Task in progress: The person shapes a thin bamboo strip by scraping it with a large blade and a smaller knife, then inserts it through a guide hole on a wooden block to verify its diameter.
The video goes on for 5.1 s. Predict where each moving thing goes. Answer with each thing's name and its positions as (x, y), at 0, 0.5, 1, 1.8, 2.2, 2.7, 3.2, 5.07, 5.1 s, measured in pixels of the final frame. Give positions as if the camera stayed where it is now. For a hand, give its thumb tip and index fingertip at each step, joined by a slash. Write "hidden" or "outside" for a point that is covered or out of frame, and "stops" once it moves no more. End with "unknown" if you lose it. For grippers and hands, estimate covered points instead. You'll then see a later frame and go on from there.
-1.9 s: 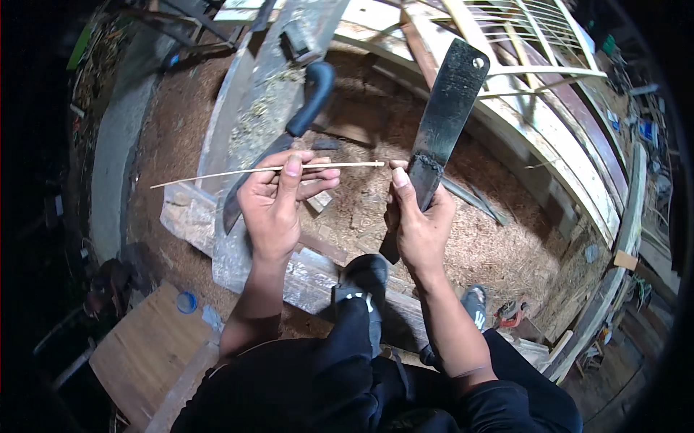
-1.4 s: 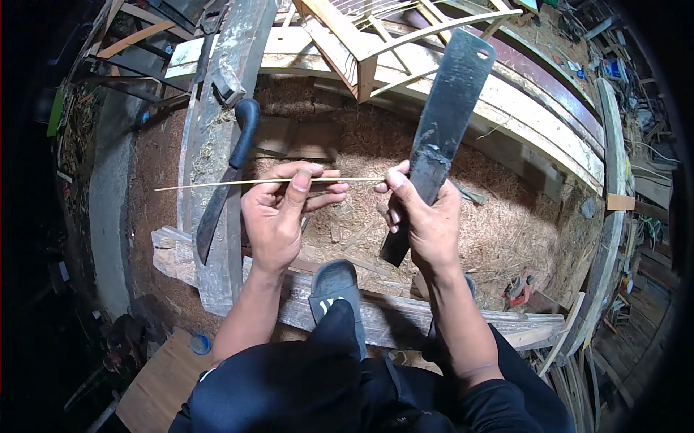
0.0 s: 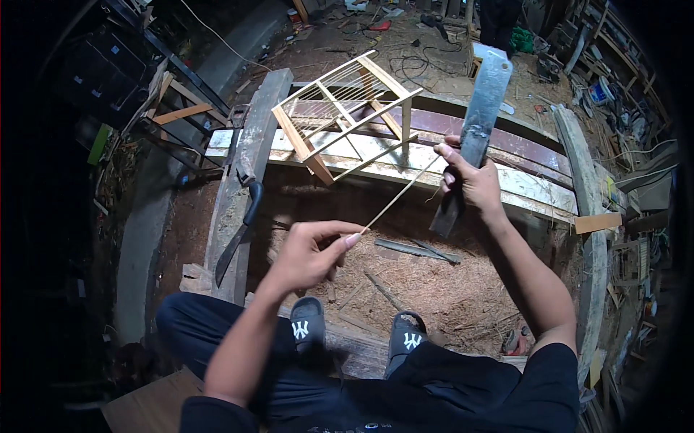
large flat cleaver blade: (478, 132) (460, 143) (428, 173) (345, 239) (347, 245) (350, 238) (358, 231) (350, 246) (350, 247)
thin bamboo strip: (395, 199) (383, 247) (378, 248) (356, 241) (353, 243) (350, 244) (355, 244) (365, 248) (364, 250)
left hand: (354, 237)/(362, 232) (376, 255)/(390, 244) (372, 253)/(383, 230) (342, 248)/(356, 222) (335, 247)/(353, 219) (343, 249)/(355, 224) (348, 250)/(360, 226) (349, 257)/(368, 237) (351, 258)/(368, 235)
right hand: (442, 145)/(441, 141) (427, 168)/(425, 160) (443, 212)/(419, 199) (375, 268)/(363, 234) (379, 273)/(364, 239) (380, 264)/(366, 232) (386, 258)/(375, 227) (383, 267)/(368, 238) (384, 270)/(368, 241)

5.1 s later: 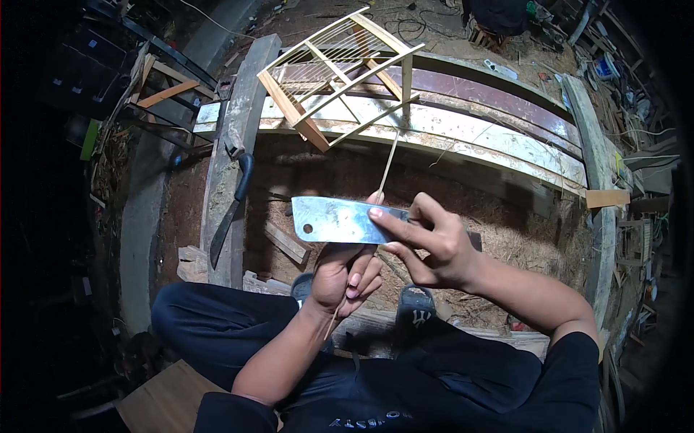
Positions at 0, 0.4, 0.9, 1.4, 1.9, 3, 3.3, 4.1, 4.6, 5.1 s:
large flat cleaver blade: (354, 222) (369, 187) (375, 184) (424, 129) (414, 138) (403, 156) (403, 153) (382, 179) (393, 166) (395, 154)
left hand: (355, 234)/(373, 206) (359, 231)/(378, 217) (362, 230)/(380, 219) (365, 231)/(381, 198) (368, 231)/(382, 201) (366, 232)/(382, 208) stops
right hand: (393, 247)/(374, 215) (401, 217)/(389, 182) (408, 209)/(399, 172) (439, 159)/(436, 135) (431, 154)/(426, 116) (435, 191)/(414, 143) (433, 181)/(419, 134) (427, 202)/(399, 155) (423, 193)/(406, 150) (426, 187)/(412, 135)

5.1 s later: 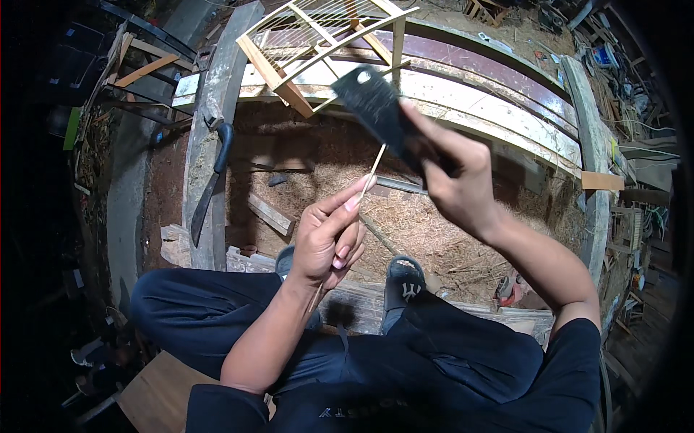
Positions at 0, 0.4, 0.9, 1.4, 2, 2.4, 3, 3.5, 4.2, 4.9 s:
large flat cleaver blade: (387, 117) (362, 155) (389, 124) (385, 126) (384, 120) (391, 113) (370, 133) (389, 118) (378, 130) (387, 126)
left hand: (351, 200)/(369, 176) (351, 198)/(369, 178) (354, 199)/(369, 174) (353, 197)/(369, 175) (355, 198)/(371, 175) (359, 202)/(372, 177) (362, 200)/(373, 176) (362, 200)/(373, 177) (363, 201)/(371, 175) (367, 206)/(376, 180)
right hand: (421, 154)/(407, 96) (411, 186)/(379, 138) (424, 162)/(402, 106) (420, 160)/(402, 103) (419, 158)/(402, 99) (424, 161)/(399, 105) (421, 168)/(389, 115) (426, 158)/(405, 101) (427, 165)/(393, 112) (423, 154)/(404, 104)

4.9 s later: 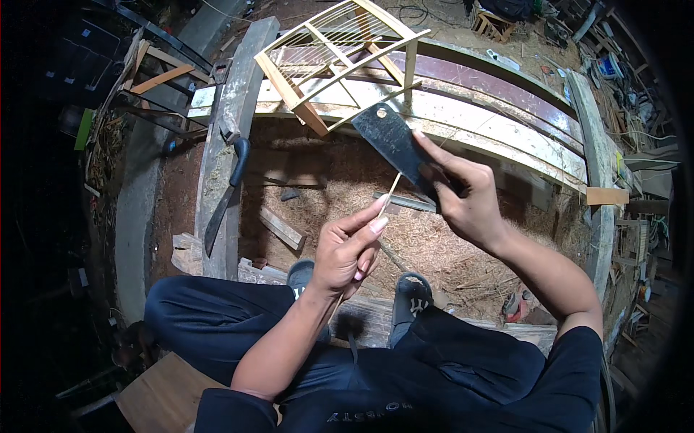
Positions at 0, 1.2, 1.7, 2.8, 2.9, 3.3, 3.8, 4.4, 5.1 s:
large flat cleaver blade: (400, 149) (409, 131) (402, 141) (379, 173) (381, 163) (382, 169) (381, 178) (405, 152) (380, 174)
right hand: (434, 176)/(417, 129) (431, 159)/(424, 114) (429, 178)/(415, 124) (423, 203)/(398, 156) (423, 198)/(400, 146) (425, 203)/(399, 155) (426, 209)/(400, 161) (429, 179)/(419, 132) (418, 206)/(393, 161)

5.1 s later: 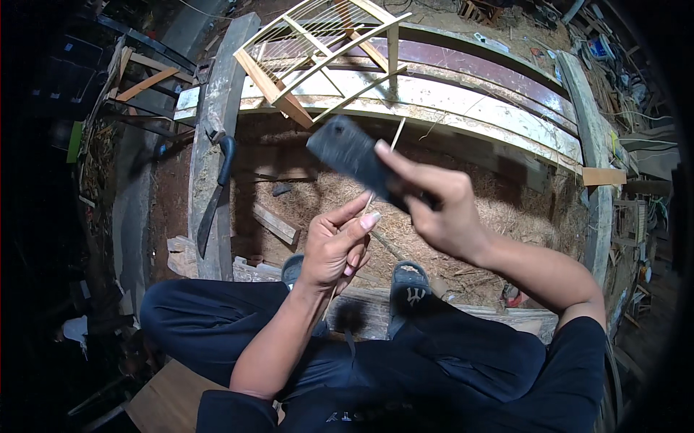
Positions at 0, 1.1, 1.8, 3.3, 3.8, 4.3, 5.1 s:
large flat cleaver blade: (363, 162) (361, 171) (376, 143) (382, 155) (528, 147) (536, 183) (489, 43)
thin bamboo strip: (364, 212) (362, 213) (364, 212) (360, 204) (367, 159) (436, 90) (380, 103)
left hand: (370, 217)/(374, 191) (372, 218)/(375, 195) (363, 214)/(374, 183) (355, 202)/(370, 173) (356, 160)/(380, 126) (432, 98)/(442, 61) (364, 115)/(383, 72)
right hand: (406, 194)/(375, 148) (407, 203)/(382, 154) (412, 174)/(393, 124) (409, 178)/(396, 130) (536, 137)/(527, 98) (549, 190)/(529, 162) (513, 142)/(500, 68)

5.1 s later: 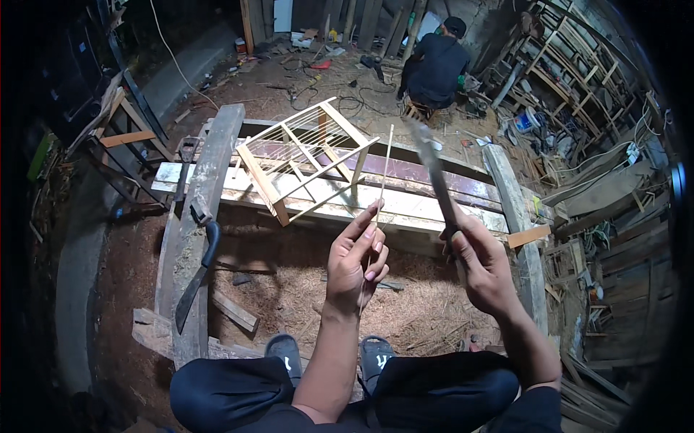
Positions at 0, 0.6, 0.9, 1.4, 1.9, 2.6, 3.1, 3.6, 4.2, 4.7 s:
large flat cleaver blade: (440, 189) (343, 244) (334, 247) (330, 230) (326, 232) (328, 225) (336, 218) (359, 195) (368, 189) (331, 237)
thin bamboo strip: (377, 220) (361, 232) (346, 242) (336, 237) (338, 241) (342, 241) (342, 241) (349, 241) stops
left hand: (370, 227)/(378, 200) (342, 240)/(360, 220) (327, 254)/(343, 230) (320, 246)/(338, 224) (327, 250)/(336, 226) (324, 252)/(333, 254) (328, 251)/(340, 240) (334, 251)/(352, 229) (336, 246)/(352, 223) (327, 241)/(350, 224)
right hand: (450, 236)/(444, 200) (373, 273)/(367, 242) (364, 276)/(358, 241) (359, 259)/(354, 223) (355, 259)/(349, 223) (360, 256)/(354, 221) (365, 250)/(362, 213) (382, 233)/(381, 198) (393, 232)/(393, 216) (358, 267)/(363, 252)

